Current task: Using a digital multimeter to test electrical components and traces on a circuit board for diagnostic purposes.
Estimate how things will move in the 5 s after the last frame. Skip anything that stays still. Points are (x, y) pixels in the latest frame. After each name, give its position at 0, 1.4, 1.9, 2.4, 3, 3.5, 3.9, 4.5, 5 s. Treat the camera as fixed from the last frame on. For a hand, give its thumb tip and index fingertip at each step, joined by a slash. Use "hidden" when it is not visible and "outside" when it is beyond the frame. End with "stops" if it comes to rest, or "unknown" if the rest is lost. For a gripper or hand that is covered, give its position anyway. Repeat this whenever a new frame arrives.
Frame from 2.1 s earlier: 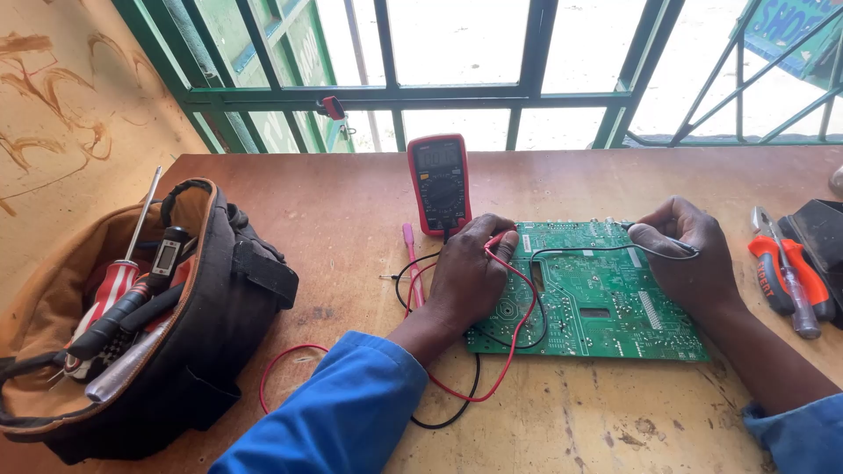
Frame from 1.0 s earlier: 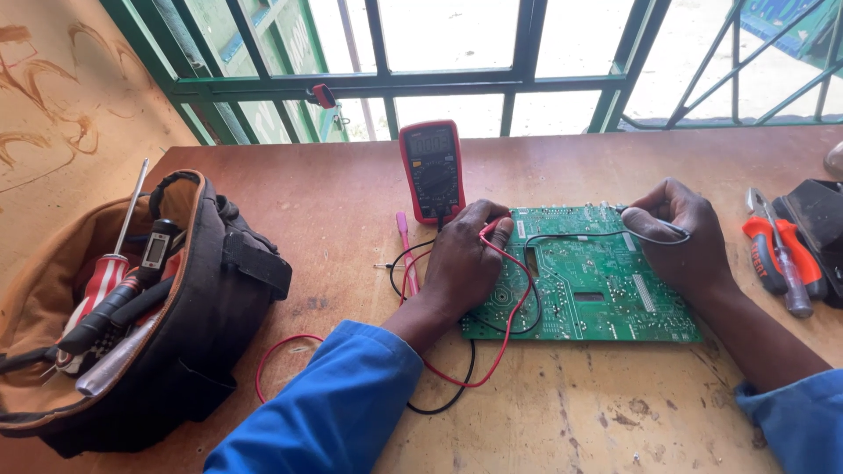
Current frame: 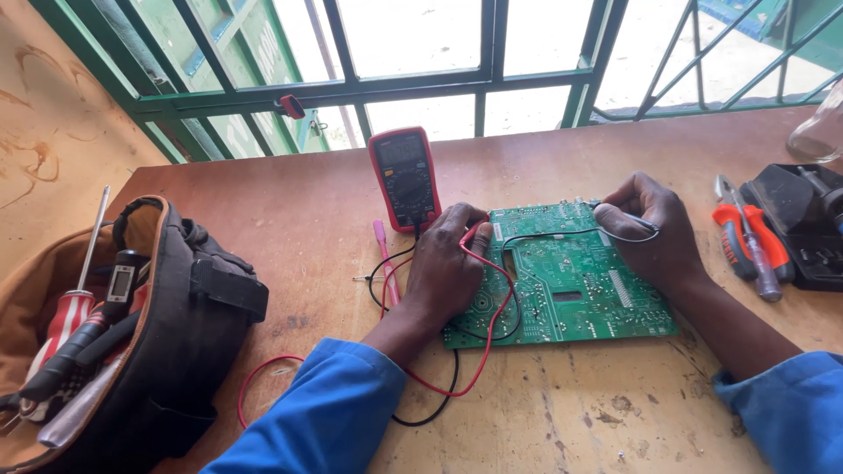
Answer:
left hand: (487, 226)/(487, 226) (486, 217)/(488, 215) (483, 222)/(489, 218) (484, 222)/(490, 218) (483, 218)/(490, 210) (482, 217)/(488, 204) stops
right hand: (599, 211)/(609, 213) (599, 203)/(606, 206) (603, 209)/(610, 209) (597, 210)/(607, 212) (588, 211)/(593, 211) (589, 216)/(589, 212) (594, 217)/(591, 215) (590, 226)/(588, 208) (590, 225)/(589, 210)

